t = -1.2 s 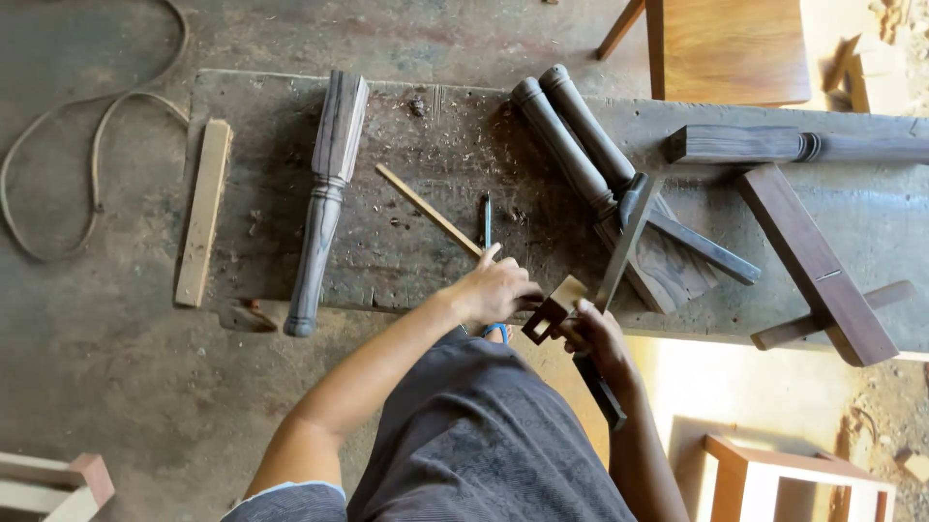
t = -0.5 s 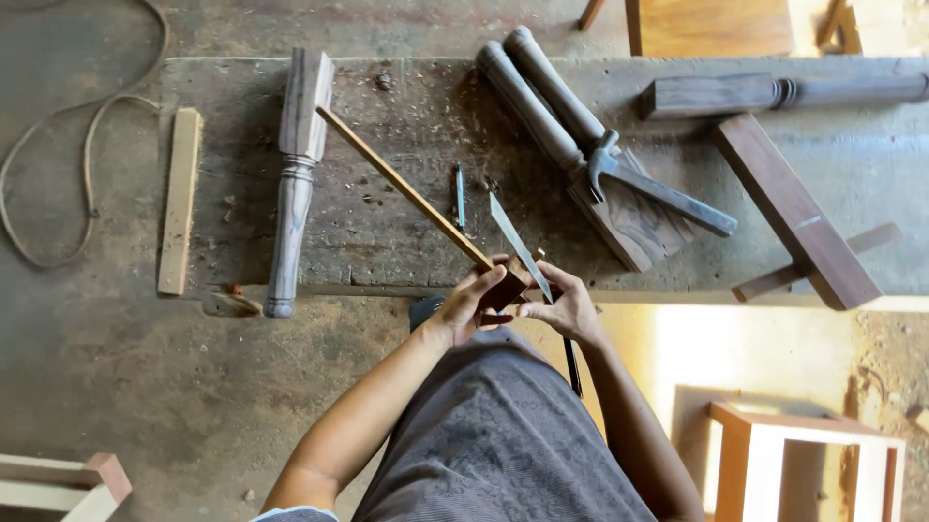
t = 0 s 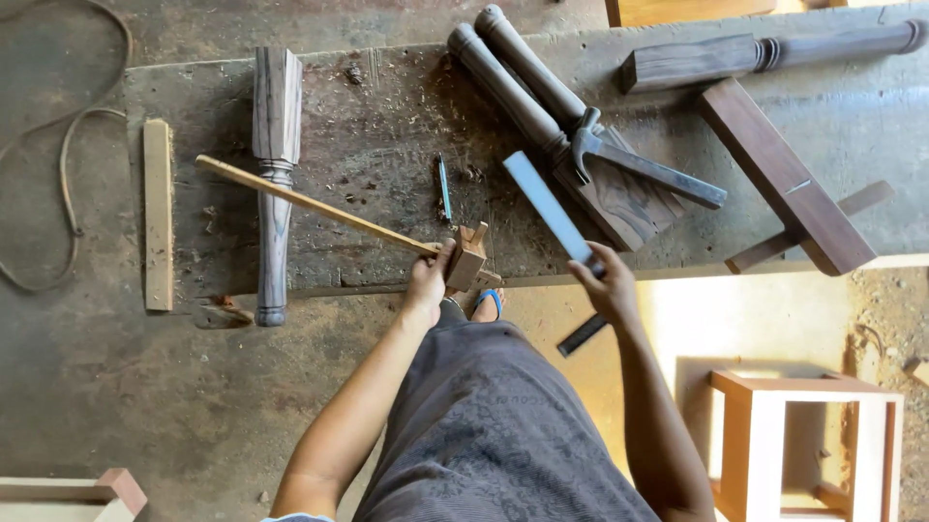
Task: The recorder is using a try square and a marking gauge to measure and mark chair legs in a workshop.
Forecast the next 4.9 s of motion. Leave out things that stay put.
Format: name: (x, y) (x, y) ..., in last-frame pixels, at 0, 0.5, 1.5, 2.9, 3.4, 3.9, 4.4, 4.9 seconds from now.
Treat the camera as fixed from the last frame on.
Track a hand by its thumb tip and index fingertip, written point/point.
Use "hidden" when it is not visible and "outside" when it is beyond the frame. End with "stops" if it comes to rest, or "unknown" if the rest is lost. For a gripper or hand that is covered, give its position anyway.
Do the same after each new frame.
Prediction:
metal try square with black handle: (563, 229) (491, 153) (521, 174) stops
wooden marking gauge with long beam: (370, 229) (372, 187) (417, 182) (388, 150) (387, 144) (385, 145) stops
turned dark wooden chair leg: (276, 184) (276, 184) (267, 192) (284, 246) stops
left hand: (447, 239)/(457, 253) (416, 246)/(409, 249) (285, 235)/(300, 218) (315, 125)/(322, 110) (293, 147)/(298, 140) (296, 147)/(300, 150) stops
right hand: (574, 258)/(584, 244) (480, 211)/(502, 168) (387, 162)/(379, 154) (334, 149)/(331, 156) (338, 141)/(335, 149) (341, 140)/(340, 150) (338, 141)/(344, 157) (314, 105)/(348, 143)

